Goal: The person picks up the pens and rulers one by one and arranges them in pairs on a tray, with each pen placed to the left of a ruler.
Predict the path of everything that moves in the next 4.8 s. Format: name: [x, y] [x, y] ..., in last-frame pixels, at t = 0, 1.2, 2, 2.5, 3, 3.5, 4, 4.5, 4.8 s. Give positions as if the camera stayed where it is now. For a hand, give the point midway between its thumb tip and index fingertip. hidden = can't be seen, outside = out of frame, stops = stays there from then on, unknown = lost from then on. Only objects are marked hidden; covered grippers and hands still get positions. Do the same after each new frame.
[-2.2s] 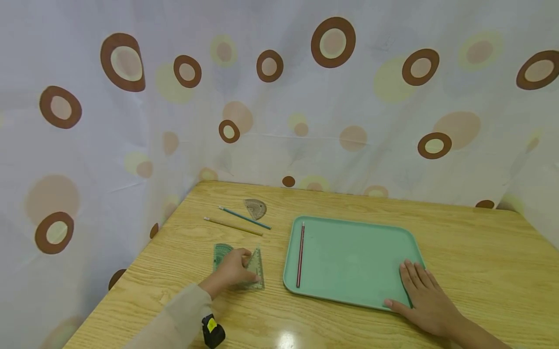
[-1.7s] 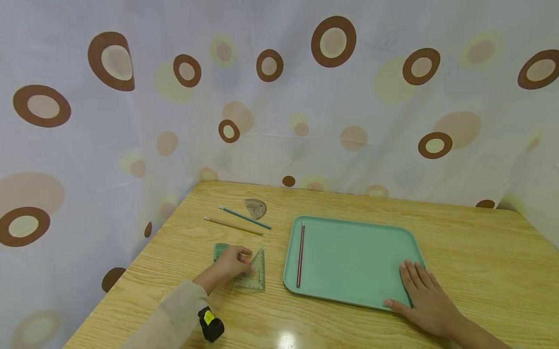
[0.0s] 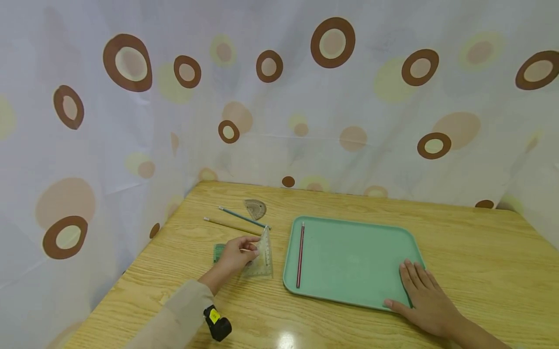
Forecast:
transparent triangle ruler: [261, 260] [274, 256] [295, 257] [304, 259] [311, 259] [317, 261] [322, 263] stops
left hand: [267, 243] [282, 238] [297, 238] [307, 240] [314, 240] [321, 242] [326, 245] [328, 247] [327, 249]

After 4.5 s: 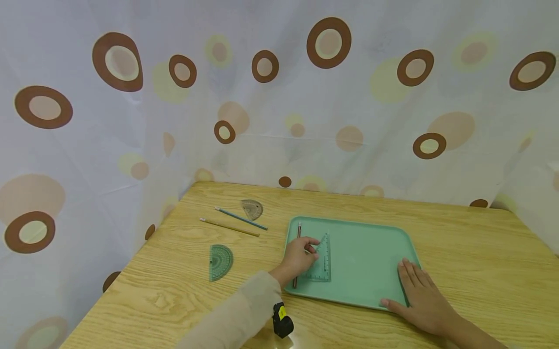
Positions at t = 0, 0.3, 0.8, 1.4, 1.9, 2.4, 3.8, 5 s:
left hand: [324, 247] [324, 250] [323, 251] [320, 251] [320, 250] [315, 241] [289, 224] [267, 214]

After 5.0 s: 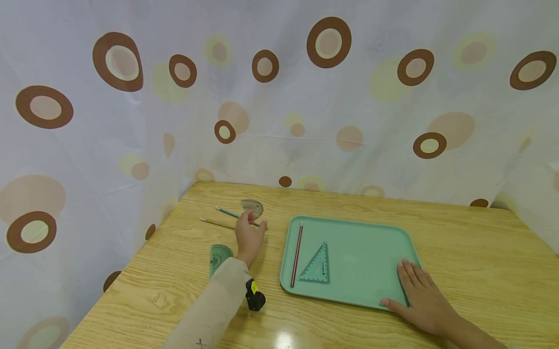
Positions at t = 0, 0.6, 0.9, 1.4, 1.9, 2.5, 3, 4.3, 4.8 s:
left hand: [268, 214] [260, 216] [257, 218] [254, 222] [253, 224] [253, 228] [252, 231] [247, 224] [242, 223]

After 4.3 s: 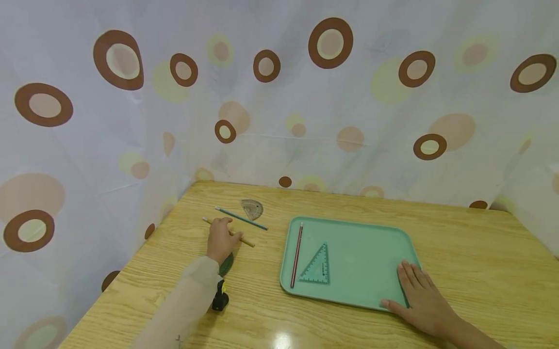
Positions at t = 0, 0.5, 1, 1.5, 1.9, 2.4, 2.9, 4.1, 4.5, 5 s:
yellow pencil: [229, 232] [229, 232] [227, 232] [219, 234] [217, 234] [216, 234] [217, 234] [220, 232] [224, 229] [231, 229]
left hand: [246, 225] [242, 223] [237, 224] [229, 229] [228, 231] [228, 233] [227, 232] [230, 231] [234, 229] [240, 229]

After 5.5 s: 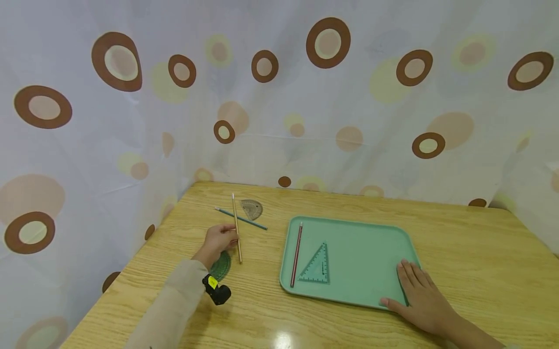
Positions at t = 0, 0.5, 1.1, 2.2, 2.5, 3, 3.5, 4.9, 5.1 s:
yellow pencil: [238, 228] [242, 228] [245, 229] [257, 232] [260, 233] [268, 235] [272, 235] [298, 240] [302, 241]
left hand: [245, 229] [250, 229] [253, 227] [264, 226] [266, 227] [274, 228] [278, 230] [303, 234] [307, 234]

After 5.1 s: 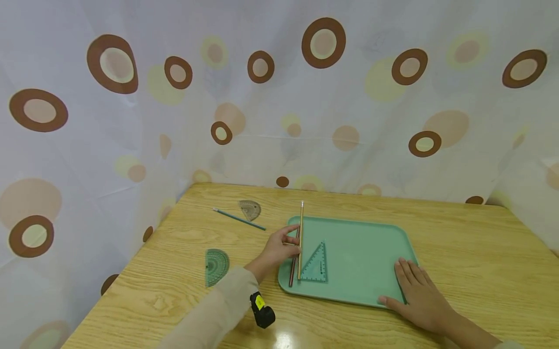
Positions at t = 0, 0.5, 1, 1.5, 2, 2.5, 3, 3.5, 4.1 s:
yellow pencil: [300, 241] [308, 244] [319, 248] [328, 250] [332, 253] [332, 256] stops
left hand: [306, 234] [313, 238] [325, 241] [331, 243] [336, 246] [336, 249] stops

